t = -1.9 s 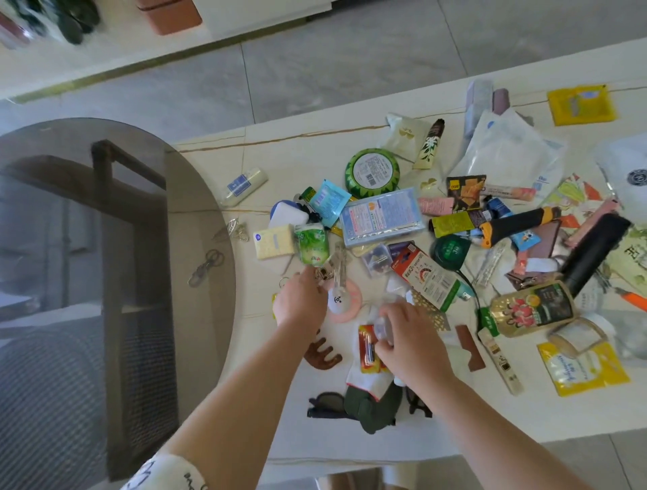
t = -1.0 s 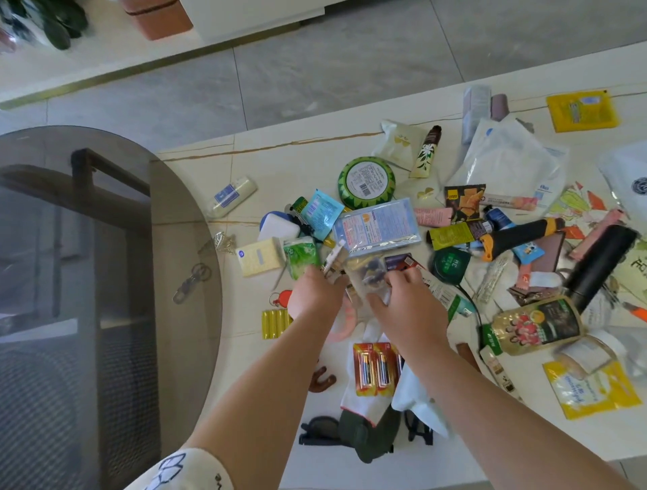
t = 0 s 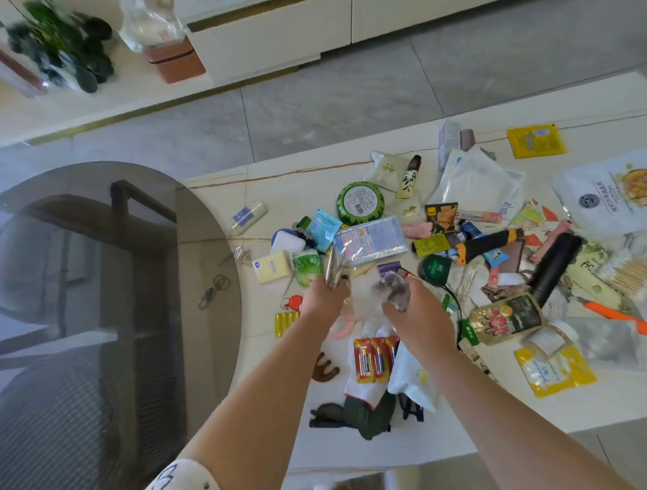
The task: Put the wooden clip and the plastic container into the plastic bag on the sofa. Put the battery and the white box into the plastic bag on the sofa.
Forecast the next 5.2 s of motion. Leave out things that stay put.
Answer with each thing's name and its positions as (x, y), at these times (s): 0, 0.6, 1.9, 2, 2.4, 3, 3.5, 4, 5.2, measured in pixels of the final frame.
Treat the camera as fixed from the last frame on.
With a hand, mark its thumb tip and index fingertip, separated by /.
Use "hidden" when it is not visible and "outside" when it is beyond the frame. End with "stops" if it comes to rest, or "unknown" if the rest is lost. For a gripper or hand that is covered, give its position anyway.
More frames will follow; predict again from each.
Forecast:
wooden clips: (333, 268) (529, 426) hidden hidden hidden hidden outside outside hidden
small clear plastic container: (392, 291) outside hidden hidden hidden hidden outside outside hidden
left hand: (342, 286)/(337, 288) (546, 478)/outside unknown
right hand: (383, 301)/(396, 288) outside unknown

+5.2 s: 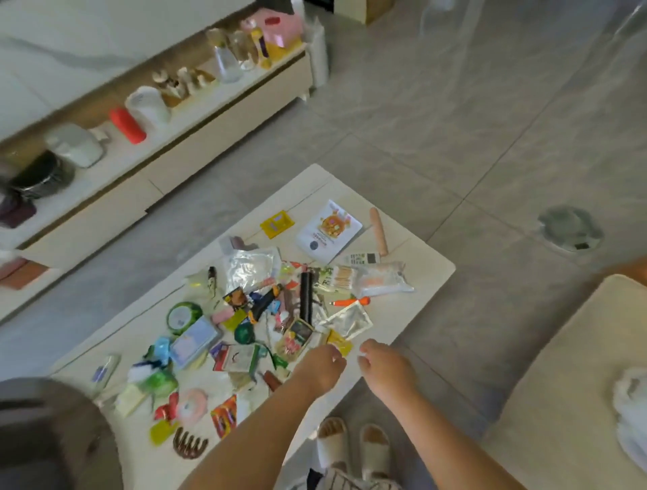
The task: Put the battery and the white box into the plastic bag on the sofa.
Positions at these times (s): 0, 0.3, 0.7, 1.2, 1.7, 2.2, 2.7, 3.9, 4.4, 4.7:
red and yellow battery pack: (224, 415) (224, 415) (224, 415) (224, 415) (224, 415) (224, 415) (221, 427) (197, 446) (180, 446) (167, 441)
brown hair claw clip: (189, 444) (189, 444) (189, 444) (189, 444) (189, 444) (189, 444) (189, 444) (177, 443) (163, 440) (155, 422)
flat white box: hidden (252, 407) (252, 407) (252, 407) (245, 408) (256, 412) (249, 410) (232, 392) (234, 404) (225, 407)
left hand: (340, 357)/(339, 357) (291, 396)/(284, 389) (236, 460)/(239, 454) outside (197, 463)/(200, 453) (218, 423)/(205, 418) (211, 429)/(209, 432) (188, 443)/(173, 454) (168, 441)/(163, 441) (158, 435)/(157, 431)
right hand: (362, 349)/(361, 345) (310, 374)/(311, 371) (252, 427)/(255, 420) (210, 473)/(220, 473) (229, 432)/(234, 417) (245, 427)/(246, 395) (237, 420)/(241, 407) (219, 395)/(229, 382) (219, 406)/(228, 390) (205, 413)/(218, 385)

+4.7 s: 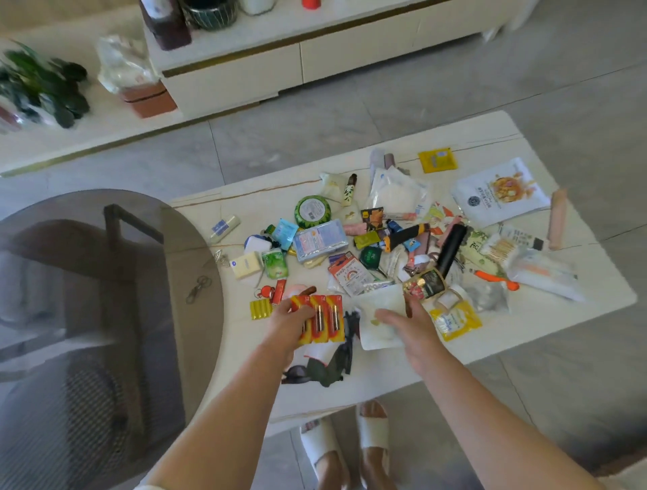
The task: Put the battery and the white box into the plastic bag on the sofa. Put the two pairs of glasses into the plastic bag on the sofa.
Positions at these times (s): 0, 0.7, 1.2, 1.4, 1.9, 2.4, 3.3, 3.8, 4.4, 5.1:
red and yellow battery pack: (318, 318) (633, 352) outside outside outside outside outside outside outside hidden
brown hair claw clip: (306, 293) outside outside outside outside outside hidden hidden hidden hidden
flat white box: (382, 317) outside outside outside outside outside outside outside outside hidden
left hand: (314, 307)/(306, 302) outside/(636, 308) outside outside outside outside outside outside outside outside/(616, 382)
right hand: (375, 313)/(387, 293) outside outside outside outside outside outside outside outside outside

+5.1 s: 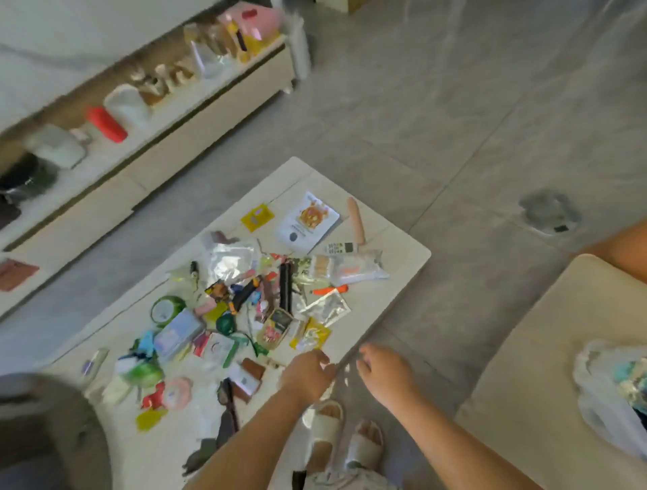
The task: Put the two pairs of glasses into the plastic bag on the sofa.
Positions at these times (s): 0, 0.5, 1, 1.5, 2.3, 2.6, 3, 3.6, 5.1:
black-framed glasses: (197, 462) (197, 462) (197, 462) (197, 469) (173, 472) (126, 465) (115, 419) (236, 321) outside
black-framed glasses: (226, 404) (226, 404) (226, 404) (225, 408) (212, 410) (188, 402) (188, 385) (307, 326) outside
left hand: (335, 362)/(329, 360) (214, 463)/(218, 460) outside (183, 481)/(175, 464) (157, 480)/(153, 486) (109, 475)/(108, 483) (92, 438)/(95, 443) (237, 353)/(235, 350) outside
right hand: (357, 354)/(356, 343) (231, 424)/(235, 410) (193, 458)/(202, 447) (212, 430)/(224, 410) (204, 418)/(215, 418) (182, 413)/(187, 415) (185, 401)/(181, 404) (301, 357)/(302, 346) outside

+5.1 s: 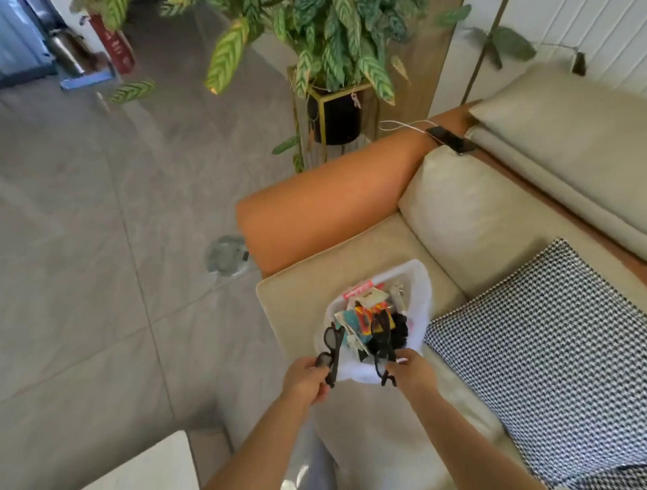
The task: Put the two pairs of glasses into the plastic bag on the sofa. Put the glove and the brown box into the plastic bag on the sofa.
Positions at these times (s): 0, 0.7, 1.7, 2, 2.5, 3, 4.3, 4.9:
black-framed glasses: (331, 354) (344, 323) stops
black-framed glasses: (384, 352) (358, 328) (358, 328) (358, 328) (358, 328) hidden hidden hidden
left hand: (321, 371)/(329, 369) (350, 342)/(353, 333) (327, 305)/(320, 299) (327, 343)/(314, 321) (315, 406)/(307, 392) outside outside outside
right hand: (388, 362)/(391, 358) (387, 335)/(381, 326) (438, 316)/(438, 305) (430, 333)/(440, 313) (368, 390)/(364, 377) outside outside outside

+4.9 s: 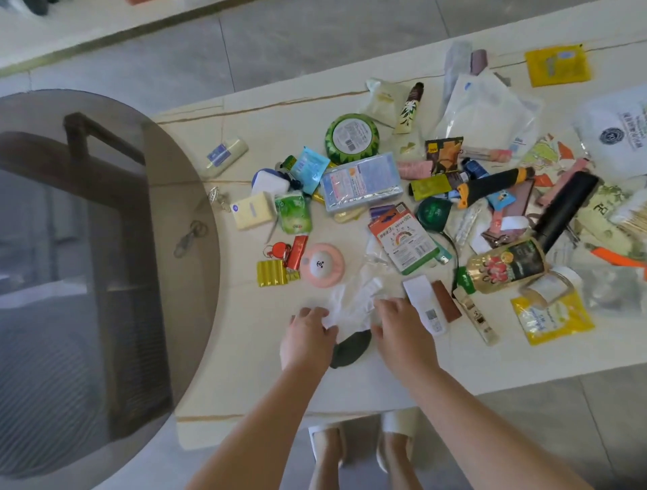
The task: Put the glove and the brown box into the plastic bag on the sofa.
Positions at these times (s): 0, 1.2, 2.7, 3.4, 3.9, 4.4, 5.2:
white glove with dark green cuff: (350, 315) (343, 329) (351, 329) outside hidden hidden hidden
flat brown box: (443, 302) (443, 302) (449, 341) hidden hidden hidden hidden
small white and gold remote: (426, 305) (434, 295) (470, 328) hidden hidden hidden hidden
left hand: (332, 319)/(326, 306) (339, 345)/(318, 328) (353, 329)/(333, 317) unknown
right hand: (373, 315)/(373, 298) (437, 308)/(440, 297) (444, 349)/(449, 325) unknown

